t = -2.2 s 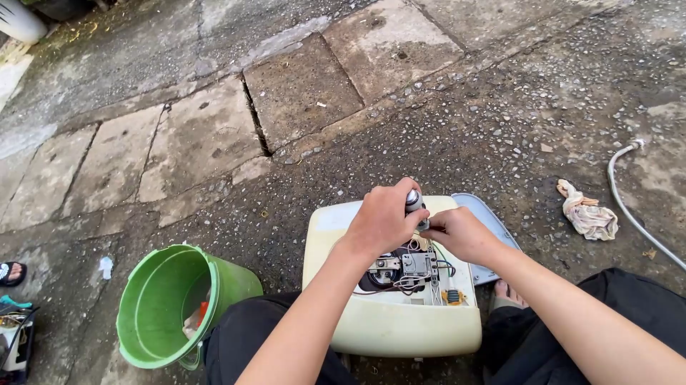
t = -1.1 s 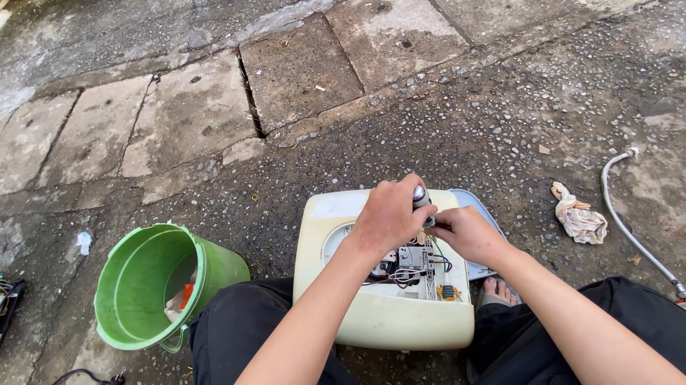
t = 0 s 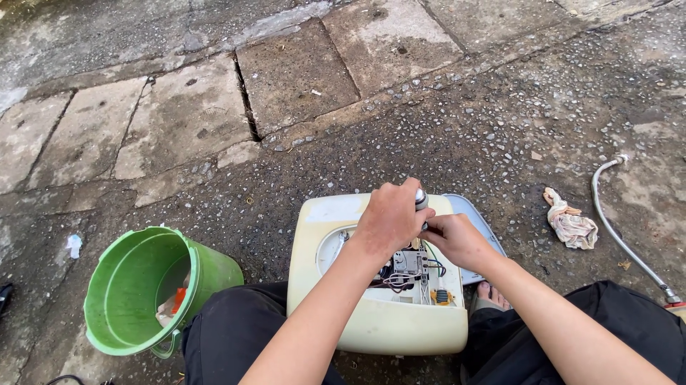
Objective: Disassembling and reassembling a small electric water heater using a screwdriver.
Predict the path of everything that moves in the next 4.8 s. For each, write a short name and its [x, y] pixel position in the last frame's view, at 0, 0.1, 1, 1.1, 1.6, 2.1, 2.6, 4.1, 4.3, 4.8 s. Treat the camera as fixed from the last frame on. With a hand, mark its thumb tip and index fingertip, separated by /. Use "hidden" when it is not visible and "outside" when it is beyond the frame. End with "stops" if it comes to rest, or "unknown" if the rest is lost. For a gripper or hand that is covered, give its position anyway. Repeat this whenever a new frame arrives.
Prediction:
screwdriver with grey and black handle: [421, 204] [421, 205] [446, 210] [450, 209] hidden hidden hidden [439, 217] [430, 214] hidden
left hand: [427, 213]/[414, 195] [428, 212]/[412, 198] [456, 205]/[432, 201] [451, 208]/[438, 206] [445, 207]/[434, 205] [443, 213]/[435, 205] [435, 216]/[439, 205] [437, 219]/[431, 212] [443, 214]/[424, 207] [440, 217]/[428, 211]
right hand: [425, 237]/[422, 237] [423, 236]/[421, 237] [427, 235]/[434, 219] [427, 236]/[440, 222] [434, 231]/[444, 230] [423, 234]/[433, 223] [432, 236]/[429, 215] [425, 238]/[423, 223] [422, 238]/[422, 225] [429, 238]/[431, 228]

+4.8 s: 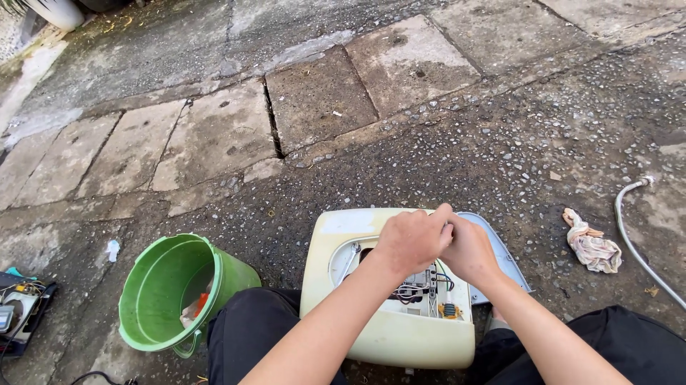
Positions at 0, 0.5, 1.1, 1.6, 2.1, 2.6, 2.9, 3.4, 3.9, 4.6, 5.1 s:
screwdriver with grey and black handle: hidden hidden [445, 225] [445, 218] [432, 223] hidden hidden hidden [389, 245] [334, 206] [349, 204]
left hand: [448, 226]/[437, 220] [446, 235]/[441, 222] [447, 230]/[436, 221] [435, 238]/[434, 226] [433, 232]/[423, 223] [436, 235]/[428, 232] [443, 242]/[435, 242] [436, 246]/[436, 236] [381, 248]/[398, 239] [326, 207]/[342, 203] [342, 205]/[361, 201]
right hand: [439, 247]/[442, 238] [434, 248]/[432, 237] [435, 246]/[441, 237] [426, 254]/[426, 235] [434, 248]/[429, 242] [434, 248]/[438, 251] [429, 255]/[431, 255] [451, 248]/[448, 244] [530, 269]/[527, 266] [499, 295]/[506, 303] [505, 276]/[505, 273]

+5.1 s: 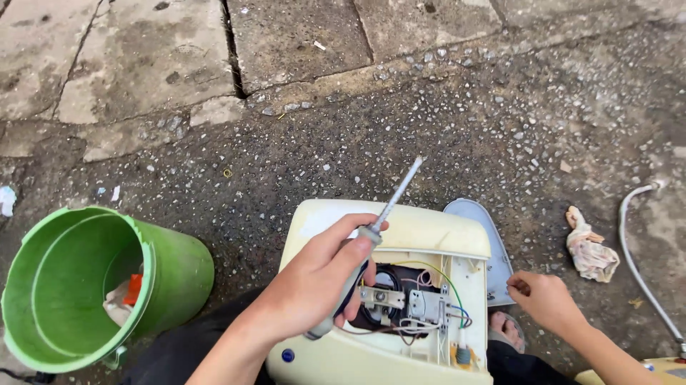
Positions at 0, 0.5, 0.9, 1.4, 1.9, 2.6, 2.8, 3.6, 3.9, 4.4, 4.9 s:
screwdriver with grey and black handle: [370, 236] [357, 251] [356, 263] [408, 365] [441, 344] [451, 344] [417, 316] [499, 367] hidden hidden hidden
left hand: [362, 242]/[387, 228] [348, 256]/[377, 239] [349, 268]/[379, 252] [396, 375]/[399, 358] [411, 359]/[407, 349] [419, 355]/[407, 354] [460, 350]/[436, 328] [506, 322]/[490, 318] [524, 371]/[522, 341] [554, 368]/[511, 344] [528, 359]/[507, 346]
right hand: [514, 293]/[513, 289] [469, 339]/[463, 331] [460, 339]/[456, 330] [458, 340]/[454, 329] [452, 338]/[453, 330] [453, 338]/[452, 327] [466, 337]/[467, 332] [470, 341]/[475, 333] [475, 355]/[476, 338] [483, 348]/[493, 332] [485, 355]/[484, 344]

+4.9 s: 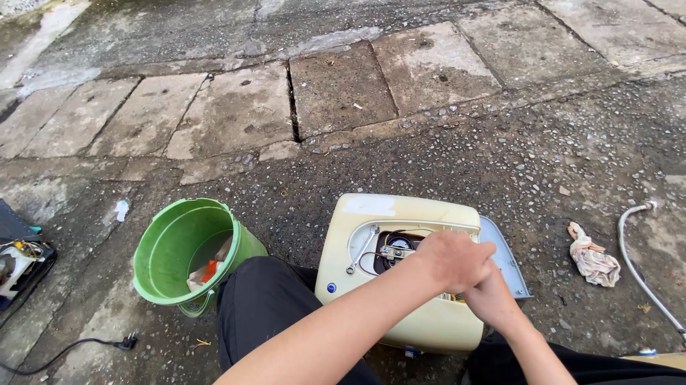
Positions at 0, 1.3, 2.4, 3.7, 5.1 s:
left hand: [483, 257]/[473, 259] [474, 259]/[473, 242] [479, 242]/[471, 241] [465, 245]/[466, 236] [462, 250]/[467, 253]
right hand: [462, 272]/[461, 266] [464, 277]/[458, 272] [461, 263]/[464, 252] [455, 271]/[447, 255] [452, 279]/[453, 258]

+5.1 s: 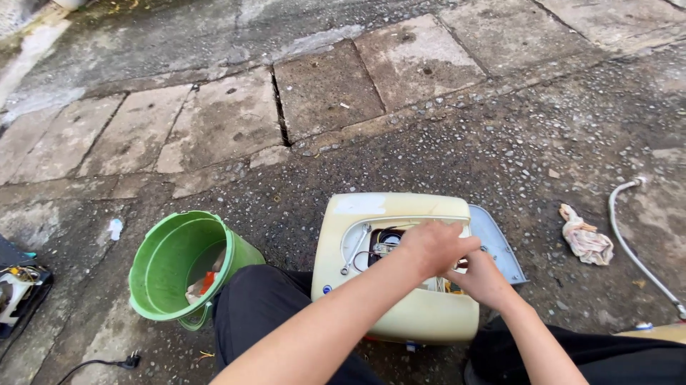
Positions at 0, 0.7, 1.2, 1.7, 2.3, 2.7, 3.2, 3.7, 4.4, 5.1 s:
screwdriver with grey and black handle: hidden hidden [344, 275] [356, 245] [407, 224] [411, 254] [410, 249] [405, 245] [401, 243] [408, 249]
small black plastic clamp: hidden hidden hidden hidden [473, 245] [437, 267] [439, 270] [438, 278] [421, 266] [434, 270]
left hand: [453, 244]/[459, 247] [411, 293]/[425, 272] [355, 279]/[361, 259] [345, 266]/[361, 233] [417, 242]/[414, 228] [428, 273]/[418, 248] [431, 274]/[418, 245] [426, 272]/[416, 244] [416, 270]/[409, 242] [422, 267]/[421, 252]
right hand: [447, 274]/[448, 253] [540, 284]/[539, 285] [501, 277]/[498, 279] [492, 272]/[498, 275] [479, 249]/[476, 245] [452, 283]/[446, 271] [448, 284]/[443, 278] [449, 288]/[440, 290] [440, 304]/[437, 292] [467, 276]/[450, 269]

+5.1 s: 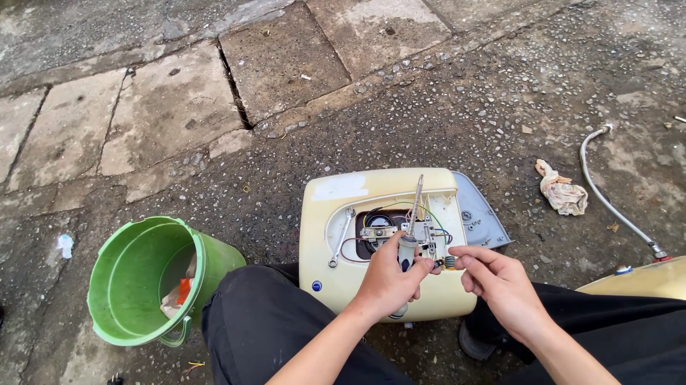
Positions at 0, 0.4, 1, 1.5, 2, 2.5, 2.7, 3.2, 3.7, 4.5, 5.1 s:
screwdriver with grey and black handle: [408, 243] [421, 248] [394, 220] [390, 215] [391, 211] [390, 210] [393, 216] [405, 227] [403, 225] [429, 222] [428, 220]
small black plastic clamp: [438, 263] [447, 275] [421, 235] [414, 232] [414, 230] hidden hidden hidden hidden hidden hidden
left hand: [427, 263]/[422, 244] [437, 276]/[430, 254] [416, 236]/[407, 237] [408, 230]/[404, 230] [408, 227]/[404, 227] [405, 228]/[401, 227] [408, 234]/[403, 234] [416, 247]/[410, 247] [412, 243]/[409, 243] [435, 247]/[416, 235] [435, 246]/[417, 235]
right hand: [470, 262]/[452, 255] [451, 288]/[445, 276] [451, 253]/[446, 248] [445, 250]/[443, 250] [451, 250]/[448, 247] [451, 249]/[450, 249] [451, 252]/[455, 253] [451, 251]/[458, 254] [457, 243]/[454, 258] [448, 253]/[456, 253] [476, 234]/[455, 242]

